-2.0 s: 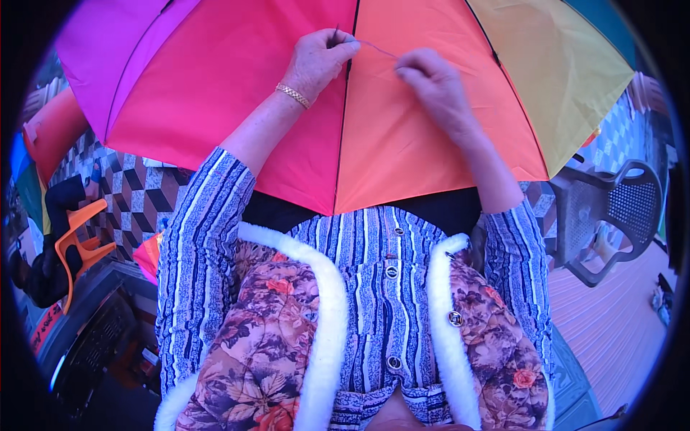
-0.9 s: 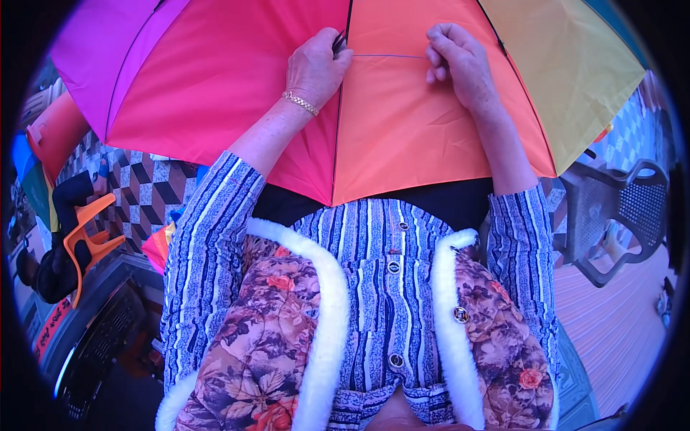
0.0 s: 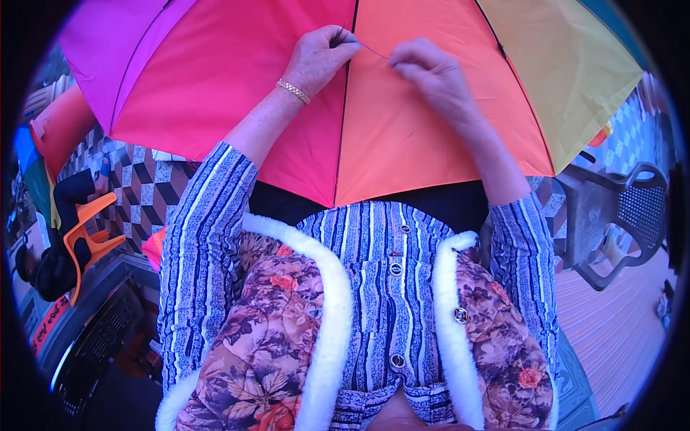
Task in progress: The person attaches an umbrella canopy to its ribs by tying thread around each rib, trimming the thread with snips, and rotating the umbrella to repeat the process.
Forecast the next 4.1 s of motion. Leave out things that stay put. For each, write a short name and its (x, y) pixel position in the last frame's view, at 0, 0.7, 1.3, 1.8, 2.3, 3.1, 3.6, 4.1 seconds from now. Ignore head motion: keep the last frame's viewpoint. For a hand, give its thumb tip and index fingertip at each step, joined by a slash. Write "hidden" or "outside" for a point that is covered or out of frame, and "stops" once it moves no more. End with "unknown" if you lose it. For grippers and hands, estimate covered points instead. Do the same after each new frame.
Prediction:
small black thread snips: (336, 40) (325, 36) (362, 57) (336, 38) (366, 57) (346, 62) (350, 62) hidden
needle with dark thread: (373, 50) (363, 50) (402, 62) (395, 63) (410, 63) (412, 70) hidden hidden
left hand: (356, 47)/(352, 46) (353, 34)/(349, 36) (363, 60)/(355, 52) (359, 52)/(355, 53) (361, 62)/(357, 52) (340, 71)/(332, 58) (343, 68)/(333, 63) unknown
right hand: (406, 55)/(399, 51) (373, 43)/(367, 45) (442, 45)/(430, 45) (438, 48)/(426, 49) (459, 43)/(444, 41) (501, 57)/(477, 50) unknown

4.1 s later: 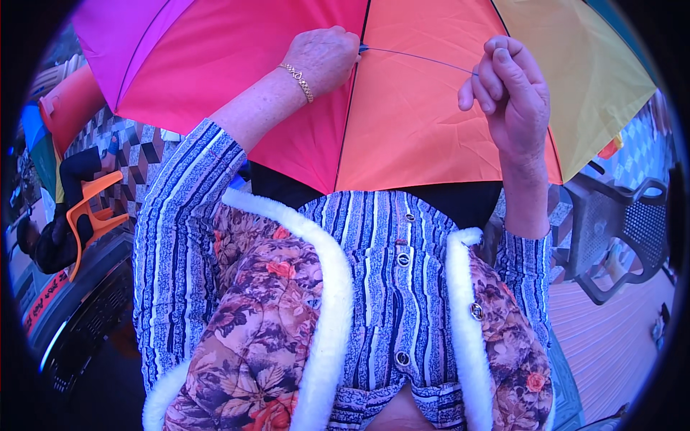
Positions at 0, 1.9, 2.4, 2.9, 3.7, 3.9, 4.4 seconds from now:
needle with dark thread: hidden (424, 59) (424, 60) (424, 61) (424, 31) (403, 25) (402, 26)

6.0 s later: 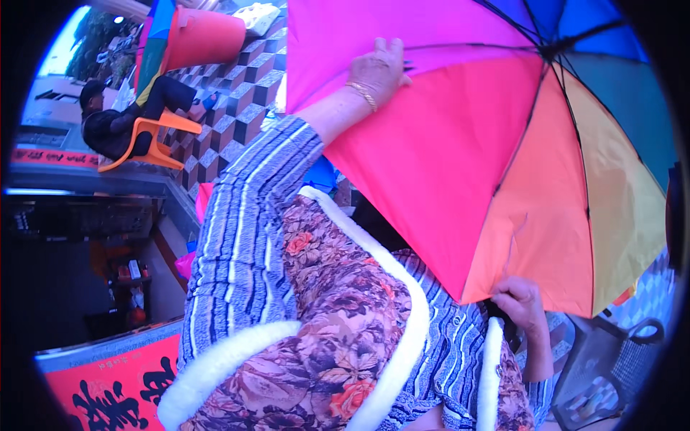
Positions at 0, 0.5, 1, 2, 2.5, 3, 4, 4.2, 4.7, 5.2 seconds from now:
rainbow umbrella: (507, 129) (481, 128) (484, 113) (494, 147) stops
small black thread snips: (406, 69) (417, 105) (402, 138) (508, 107) (509, 113) (508, 112) (507, 106) (503, 105) (510, 110) (507, 110)
needle with dark thread: (512, 244) (519, 263) (528, 268) (535, 253) (553, 189) (548, 199) (547, 186) (537, 159) stops
left hand: (408, 81)/(396, 51) (411, 119)/(405, 106) (396, 140)/(391, 127) (522, 116)/(519, 119) (522, 116)/(522, 121) (520, 116)/(522, 122) (521, 111)/(520, 114) (518, 108)/(517, 111) (526, 112)/(523, 115) (524, 110)/(522, 114)
right hand: (497, 299)/(498, 296) (503, 314)/(502, 313) (527, 314)/(526, 313) (525, 293)/(521, 288) (555, 143)/(553, 138) (539, 136)/(540, 133) (537, 130)/(538, 126) (542, 137)/(544, 133) stops

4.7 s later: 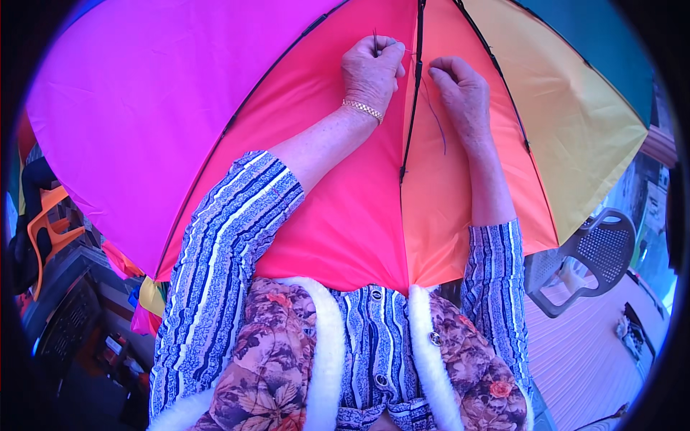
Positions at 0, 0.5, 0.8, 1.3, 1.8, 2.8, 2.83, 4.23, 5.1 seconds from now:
small black thread snips: (375, 46) (371, 48) (384, 48) (361, 45) (368, 47) (397, 37) (397, 37) (379, 34) (392, 35)
needle with dark thread: (428, 99) (427, 100) (428, 60) (446, 53) (428, 54) (414, 47) (414, 47) (420, 54) (422, 50)
right hand: (434, 70)/(434, 64) (433, 68)/(434, 63) (428, 59)/(429, 51) (490, 66)/(488, 64) (448, 58)/(447, 58) (415, 52)/(417, 47) (415, 52)/(418, 47) unknown

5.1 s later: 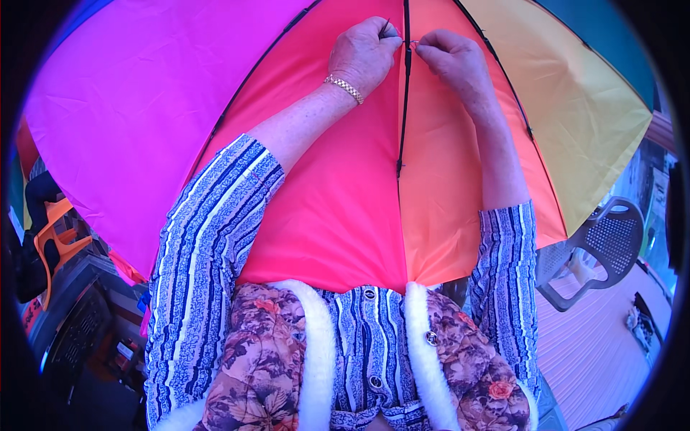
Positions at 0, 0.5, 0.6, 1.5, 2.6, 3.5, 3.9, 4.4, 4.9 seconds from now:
small black thread snips: (383, 30) (380, 29) (382, 28) (380, 29) (379, 31) (380, 31) (385, 33) (395, 37) (405, 31)
needle with dark thread: (413, 43) (420, 28) (416, 31) (420, 33) (418, 36) (444, 36) (435, 47) (441, 57) (416, 66)
left hand: (396, 41)/(389, 42) (397, 40)/(388, 39) (397, 39)/(389, 38) (394, 36)/(391, 40) (397, 39)/(392, 40) (401, 36)/(388, 36) (403, 49)/(380, 33) (401, 45)/(386, 31) (418, 49)/(394, 56)
right hand: (421, 46)/(423, 47) (425, 21)/(426, 20) (428, 24)/(429, 24) (422, 35)/(441, 34) (423, 44)/(426, 40) (511, 30)/(507, 27) (495, 28)/(492, 31) (493, 34)/(487, 31) (445, 43)/(437, 38)

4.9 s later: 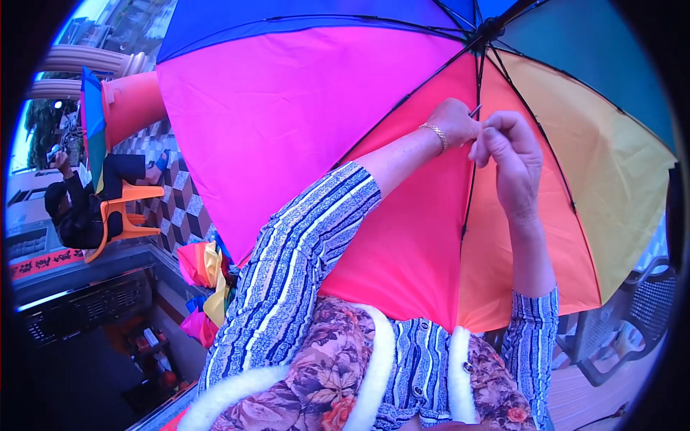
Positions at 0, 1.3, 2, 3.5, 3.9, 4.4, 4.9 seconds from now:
small black thread snips: (473, 112) (455, 108) (459, 111) (471, 99) (476, 105) (452, 101) (449, 99)
needle with dark thread: (475, 145) (472, 124) (486, 126) (490, 122) (486, 121) (475, 115) (478, 117)
left hand: (483, 129)/(465, 134) (470, 120)/(465, 124) (469, 120)/(463, 119) (484, 115)/(475, 111) (486, 120)/(478, 117) (473, 112)/(468, 112) (471, 105)/(467, 105)
right hand: (495, 128)/(490, 124) (479, 124)/(480, 120) (509, 114)/(515, 117) (496, 144)/(495, 142) (488, 136)/(487, 129) (480, 126)/(478, 121) (487, 116)/(483, 116)

